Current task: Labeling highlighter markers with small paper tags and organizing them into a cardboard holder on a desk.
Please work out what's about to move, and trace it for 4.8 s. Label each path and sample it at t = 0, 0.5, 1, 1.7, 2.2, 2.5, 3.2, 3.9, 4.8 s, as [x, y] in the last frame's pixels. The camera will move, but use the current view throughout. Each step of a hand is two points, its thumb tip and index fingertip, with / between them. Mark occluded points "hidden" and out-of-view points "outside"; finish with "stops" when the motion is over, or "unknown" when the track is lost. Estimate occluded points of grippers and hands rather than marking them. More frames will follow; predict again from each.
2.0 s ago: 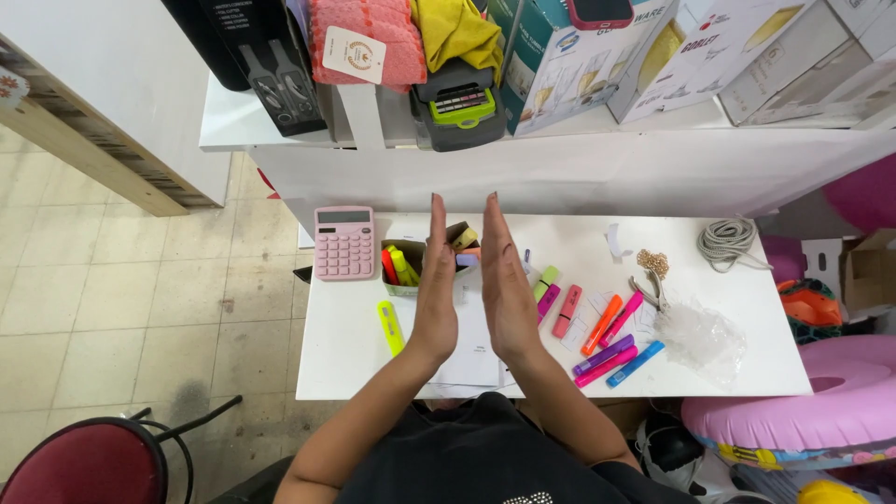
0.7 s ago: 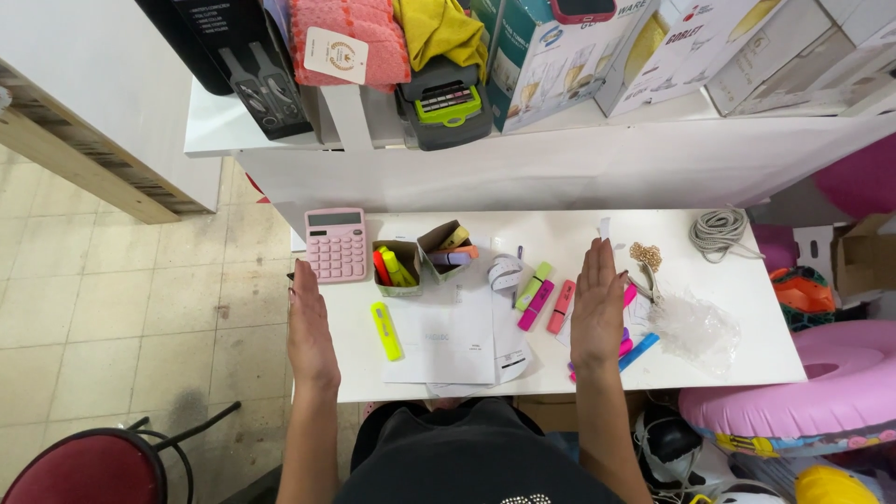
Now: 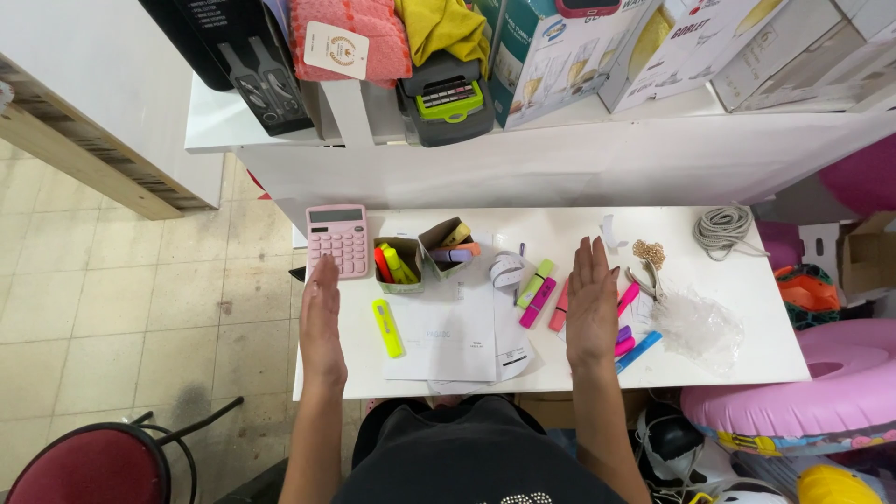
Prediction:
neon yellow highlighter: [388, 328] [388, 328] [388, 328] [388, 328] [388, 328] [389, 321] [410, 331] [448, 316] [448, 306]
purple ballpoint pen: [519, 267] [519, 267] [519, 267] [519, 267] [519, 267] [519, 267] [523, 259] [551, 243] [518, 285]
left hand: [309, 288]/[321, 258] [387, 297]/[403, 285] [373, 303]/[391, 296] [359, 335]/[366, 324] [390, 320]/[388, 319] [405, 307]/[381, 321] [418, 315]/[398, 317] [449, 305]/[447, 303] [447, 297]/[439, 301]
right hand: [621, 272]/[600, 239] [545, 277]/[525, 253] [502, 298]/[488, 278] [482, 338]/[474, 320] [525, 288]/[521, 280] [540, 250]/[542, 252] [519, 250]/[528, 259] [562, 243]/[564, 245] [529, 279]/[526, 281]

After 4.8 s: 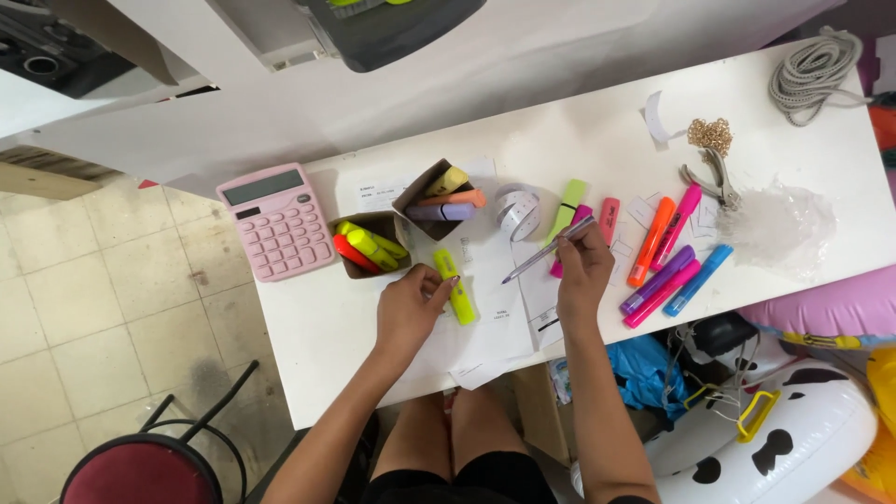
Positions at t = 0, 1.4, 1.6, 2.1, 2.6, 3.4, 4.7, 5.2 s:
purple ballpoint pen: [549, 249] [569, 223] [584, 235] [537, 267] [552, 249] [543, 244] [548, 250] [618, 245]
curled strip of white labels: [518, 214] [522, 237] [520, 246] [503, 248] [507, 243] [512, 247] [502, 261] [508, 262]
left hand: [451, 280]/[441, 283] [512, 260]/[503, 245] [506, 259]/[512, 246] [504, 259]/[518, 237] [518, 274]/[526, 251] [496, 285]/[511, 267] [494, 296]/[491, 262] [494, 305]/[495, 268]
right hand: [563, 238]/[560, 242] [542, 226]/[547, 227] [545, 234]/[555, 227] [522, 274]/[530, 283] [537, 257]/[541, 250] [531, 248]/[540, 265] [539, 265]/[541, 264] [631, 213]/[576, 201]

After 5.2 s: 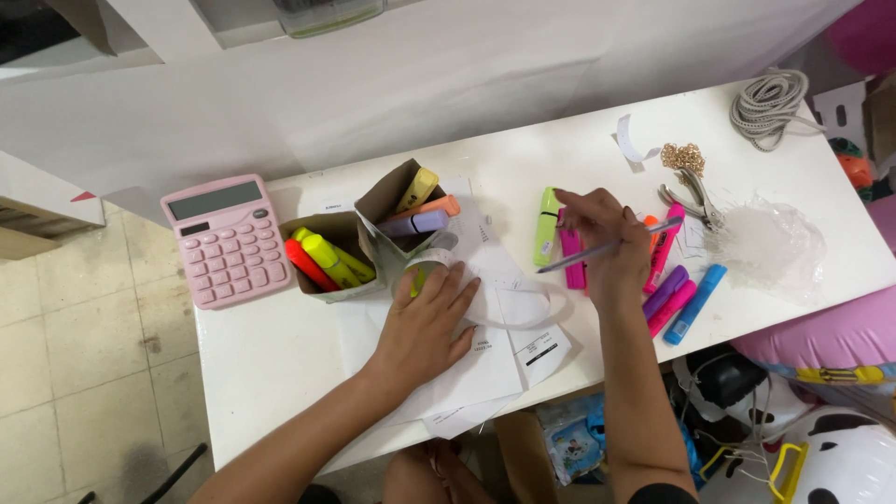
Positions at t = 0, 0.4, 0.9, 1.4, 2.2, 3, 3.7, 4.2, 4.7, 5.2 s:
purple ballpoint pen: [609, 246] [511, 248] [511, 261] stops
curled strip of white labels: [489, 284] [476, 294] [473, 292] stops
left hand: [474, 330]/[474, 287] [480, 336]/[476, 289] [491, 339]/[473, 289] stops
right hand: [620, 204]/[558, 199] [482, 265]/[479, 259] [473, 283]/[472, 281] [475, 277]/[474, 285] [478, 281]/[473, 287] [478, 277]/[474, 283] [478, 278]/[476, 284] stops

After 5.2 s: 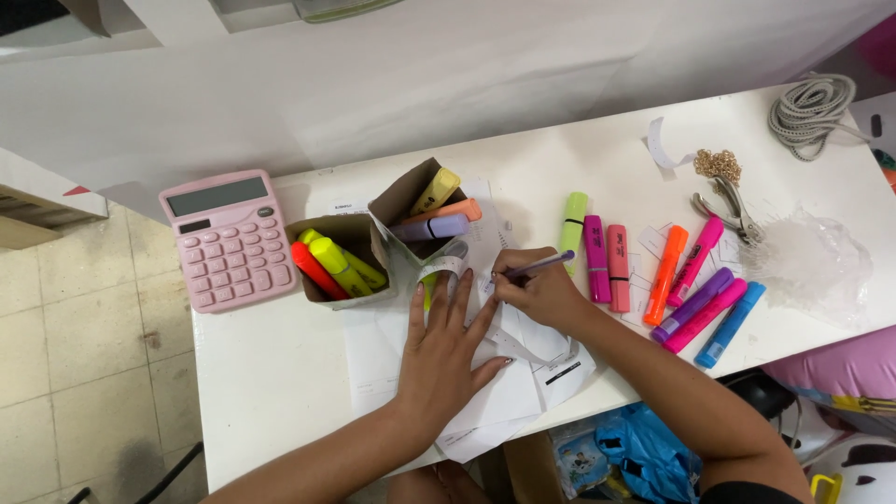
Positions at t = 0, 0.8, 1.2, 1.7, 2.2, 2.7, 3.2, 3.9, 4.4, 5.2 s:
purple ballpoint pen: [532, 267] [539, 242] [517, 241] [528, 248] stops
curled strip of white labels: [489, 297] [492, 296] [499, 296] [501, 294] [499, 301] [500, 310] [496, 303] [492, 305] [491, 308] [495, 313]
left hand: [507, 358]/[496, 288] [510, 355]/[492, 283] [508, 335]/[491, 274] [492, 327]/[501, 281] [490, 331]/[507, 316] [490, 312]/[480, 297] [475, 299]/[482, 294] [472, 295]/[480, 300] [469, 293]/[480, 300] [466, 286]/[472, 292]
right hand: [499, 282]/[501, 289] [505, 267]/[520, 276] [499, 279]/[541, 287] [501, 279]/[494, 255] [496, 301]/[490, 276] [495, 289]/[499, 276] [498, 292]/[499, 276] [493, 295]/[489, 298] [487, 299]/[484, 295] [476, 310]/[475, 282]

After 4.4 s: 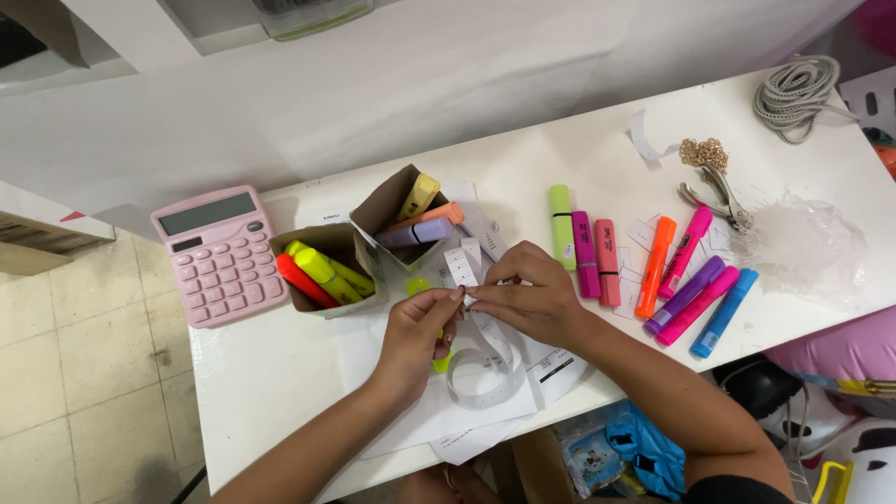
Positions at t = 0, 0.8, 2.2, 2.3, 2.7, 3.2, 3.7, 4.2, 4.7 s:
neon yellow highlighter: [430, 325] [430, 325] [458, 304] [458, 297] [473, 285] [468, 280] [468, 284] [472, 291] [473, 293]
curled strip of white labels: [475, 308] [478, 312] [490, 334] stops
left hand: [456, 294]/[468, 301] [450, 287]/[458, 293] [470, 311]/[449, 297] [469, 310]/[462, 293] [449, 297]/[475, 277] [459, 303]/[453, 265] [457, 302]/[459, 276] stops
right hand: [471, 299]/[466, 295] [460, 310]/[456, 283] [486, 290]/[500, 211] [494, 280]/[515, 206] [511, 259]/[529, 241] [489, 291]/[482, 293] [491, 289]/[482, 295] [489, 286]/[484, 284] [485, 291]/[475, 295]

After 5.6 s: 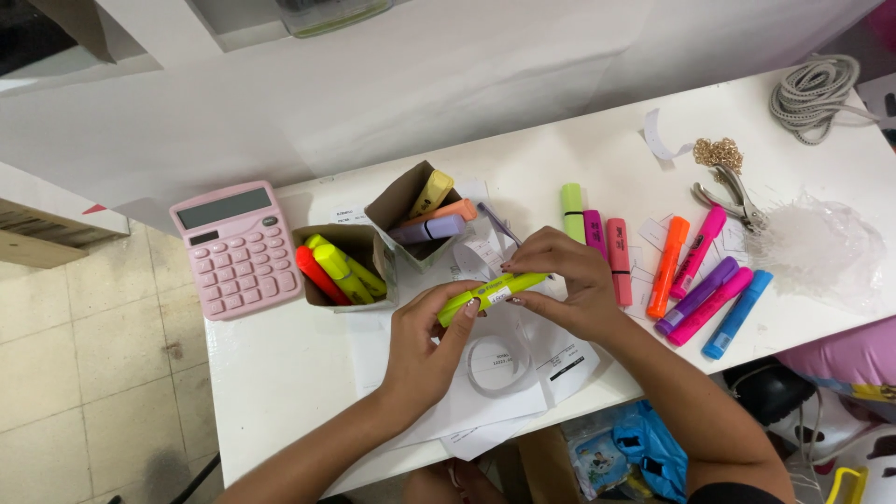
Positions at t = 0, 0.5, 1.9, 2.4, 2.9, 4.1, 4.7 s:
neon yellow highlighter: [491, 294] [475, 296] [349, 249] [354, 272] [353, 252] stops
curled strip of white labels: [501, 328] [501, 328] [501, 328] [501, 328] [501, 328] [492, 294] [489, 298]
left hand: [469, 301]/[482, 282] [448, 307]/[450, 287] [491, 430]/[478, 431] [494, 422]/[476, 428] [473, 365]/[470, 350] [462, 286]/[477, 271] [462, 294]/[465, 278]
right hand: [509, 296]/[505, 275] [509, 301]/[504, 277] [349, 257]/[329, 215] [347, 264]/[326, 240] [356, 259]/[347, 240] [485, 297]/[482, 261] [491, 285]/[482, 276]

